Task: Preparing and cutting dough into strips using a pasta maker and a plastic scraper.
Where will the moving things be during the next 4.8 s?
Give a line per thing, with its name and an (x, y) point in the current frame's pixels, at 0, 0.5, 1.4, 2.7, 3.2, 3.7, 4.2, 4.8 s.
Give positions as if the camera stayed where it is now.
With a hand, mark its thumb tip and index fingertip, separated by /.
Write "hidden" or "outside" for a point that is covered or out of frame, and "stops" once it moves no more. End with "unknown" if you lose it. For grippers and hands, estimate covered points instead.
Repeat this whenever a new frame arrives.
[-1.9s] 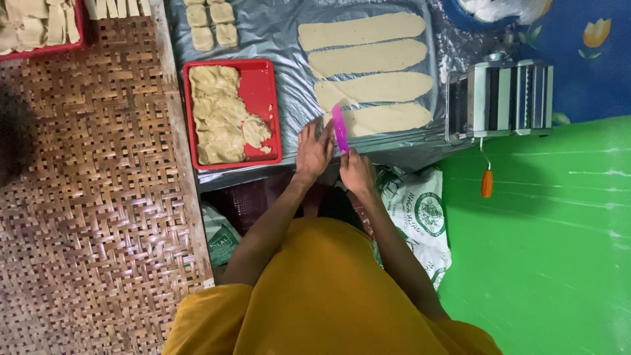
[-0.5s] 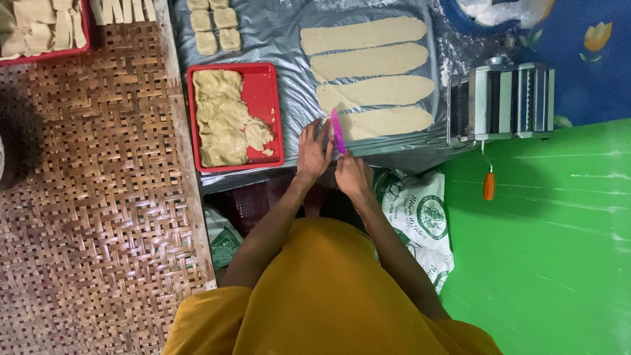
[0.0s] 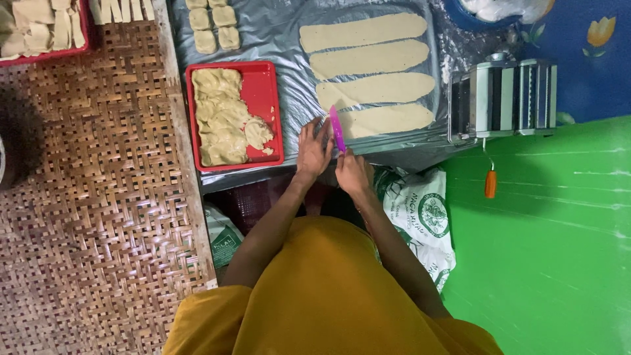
pink plastic knife: (337, 131) (338, 132) (338, 135) (343, 153) (345, 132) stops
right hand: (340, 154)/(345, 157) (340, 154)/(345, 158) (340, 160)/(346, 162) (345, 179)/(350, 182) (348, 154)/(352, 158) (347, 153)/(352, 157) (347, 155)/(353, 157) (343, 158)/(349, 160)

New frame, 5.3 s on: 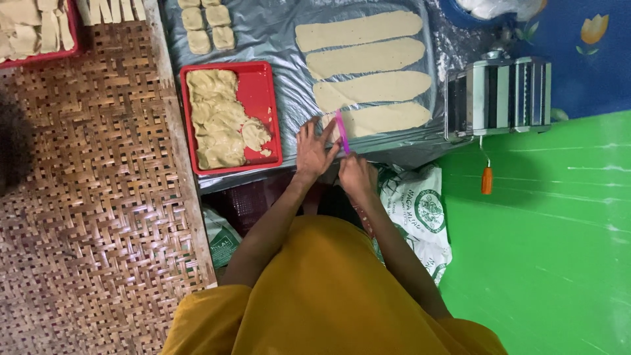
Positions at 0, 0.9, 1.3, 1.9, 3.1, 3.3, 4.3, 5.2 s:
right hand: (343, 159)/(349, 159) (348, 167)/(353, 172) (345, 152)/(351, 155) (353, 149)/(358, 154) (353, 150)/(357, 153) (354, 150)/(358, 152) (353, 158)/(356, 163) (351, 159)/(354, 166)

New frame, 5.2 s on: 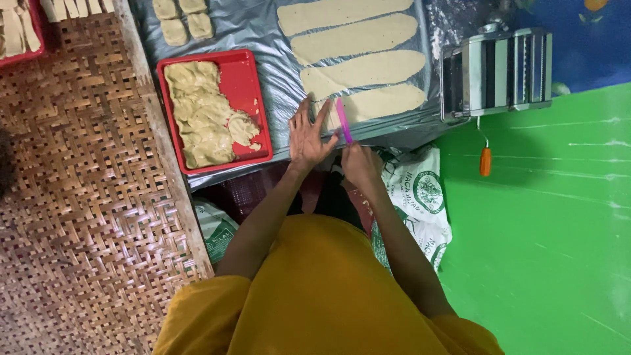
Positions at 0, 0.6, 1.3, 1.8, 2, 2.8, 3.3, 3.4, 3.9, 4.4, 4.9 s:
pink plastic knife: (344, 122) (357, 132) (349, 115) (345, 109) (346, 111) (345, 109) (351, 123) (352, 129) (348, 112) (358, 111) (354, 112)
left hand: (340, 133)/(327, 98) (337, 134)/(326, 98) (347, 146)/(341, 108) (347, 143)/(340, 107) (347, 144)/(340, 107) (343, 136)/(323, 98) (343, 136)/(324, 99) (343, 136)/(323, 99) (342, 137)/(324, 99) (343, 141)/(337, 106) (356, 140)/(346, 104)
right hand: (347, 148)/(351, 154) (360, 157)/(363, 160) (352, 137)/(356, 139) (350, 132)/(354, 135) (350, 132)/(353, 133) (349, 132)/(352, 139) (353, 146)/(357, 152) (354, 154)/(358, 159) (349, 135)/(350, 142) (362, 133)/(365, 139) (358, 134)/(361, 139)

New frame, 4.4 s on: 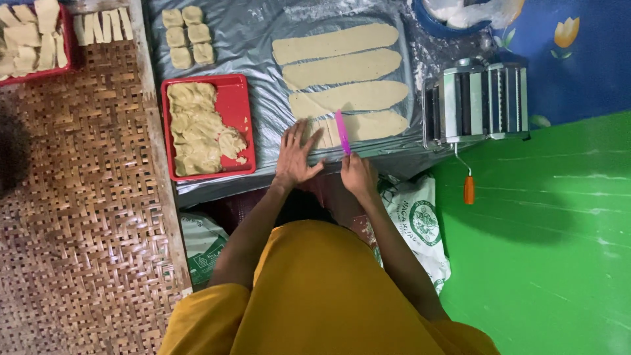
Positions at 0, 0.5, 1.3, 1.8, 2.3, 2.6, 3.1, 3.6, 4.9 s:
pink plastic knife: (343, 134) (339, 135) (338, 134) (346, 151) (340, 132) (356, 134) (346, 131) (345, 131) (347, 136)
left hand: (326, 160)/(321, 128) (339, 160)/(331, 127) (339, 160)/(331, 127) (338, 159)/(332, 127) (340, 162)/(333, 127) (338, 158)/(333, 127) (340, 163)/(336, 130) (340, 163)/(337, 131) (341, 162)/(331, 127)
right hand: (346, 154)/(350, 161) (342, 155)/(347, 160) (340, 154)/(344, 162) (346, 177)/(351, 183) (341, 154)/(343, 162) (356, 156)/(357, 164) (348, 150)/(352, 153) (348, 152)/(352, 155) (348, 158)/(351, 164)

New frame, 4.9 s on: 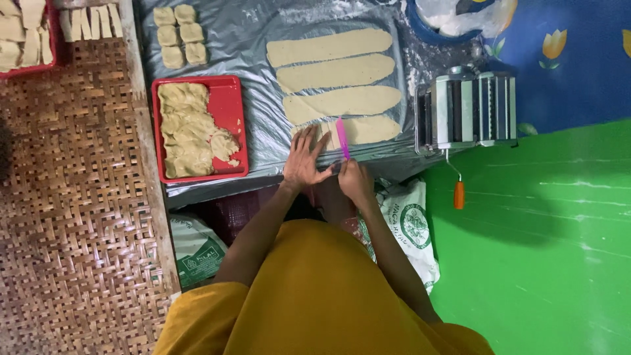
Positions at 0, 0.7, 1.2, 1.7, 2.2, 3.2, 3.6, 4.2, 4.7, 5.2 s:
pink plastic knife: (343, 140) (352, 137) (351, 133) (349, 131) (351, 145) (353, 134) (356, 139) (353, 141) (356, 133) (354, 128)
left hand: (336, 166)/(327, 131) (346, 155)/(343, 129) (348, 151)/(342, 128) (348, 150)/(340, 127) (348, 151)/(339, 129) (345, 158)/(337, 129) (353, 157)/(347, 128) (352, 156)/(346, 137) (343, 171)/(332, 156) (339, 187)/(324, 174)
right hand: (344, 162)/(346, 168) (355, 155)/(356, 161) (353, 153)/(356, 158) (350, 150)/(351, 159) (351, 167)/(353, 174) (355, 153)/(356, 158) (357, 159)/(360, 162) (355, 161)/(359, 164) (360, 153)/(363, 159) (356, 149)/(358, 152)

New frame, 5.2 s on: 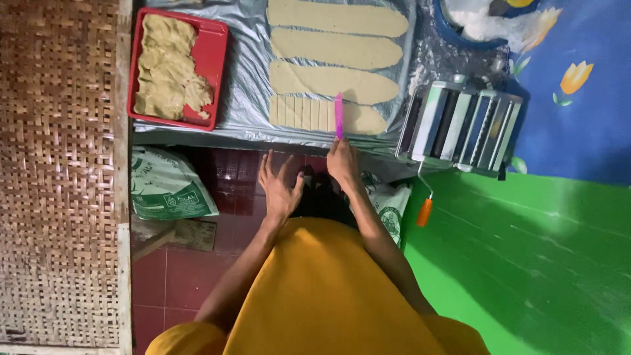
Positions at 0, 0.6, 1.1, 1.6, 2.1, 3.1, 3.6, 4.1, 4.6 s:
pink plastic knife: (339, 118) (339, 121) (336, 126) (343, 143) (349, 122) (349, 120) (345, 136) (345, 121) (352, 127)
left hand: (302, 174)/(292, 157) (296, 172)/(293, 162) (296, 175)/(297, 169) (311, 167)/(311, 159) (343, 143)/(342, 120) (332, 155)/(332, 132) (316, 151)/(315, 137) (320, 154)/(320, 140) (335, 152)/(341, 131)
right hand: (335, 140)/(338, 145) (334, 139)/(337, 145) (332, 147)/(333, 156) (338, 167)/(341, 175) (346, 142)/(348, 152) (344, 139)/(345, 151) (341, 156)/(341, 166) (340, 141)/(341, 151) (347, 146)/(350, 153)

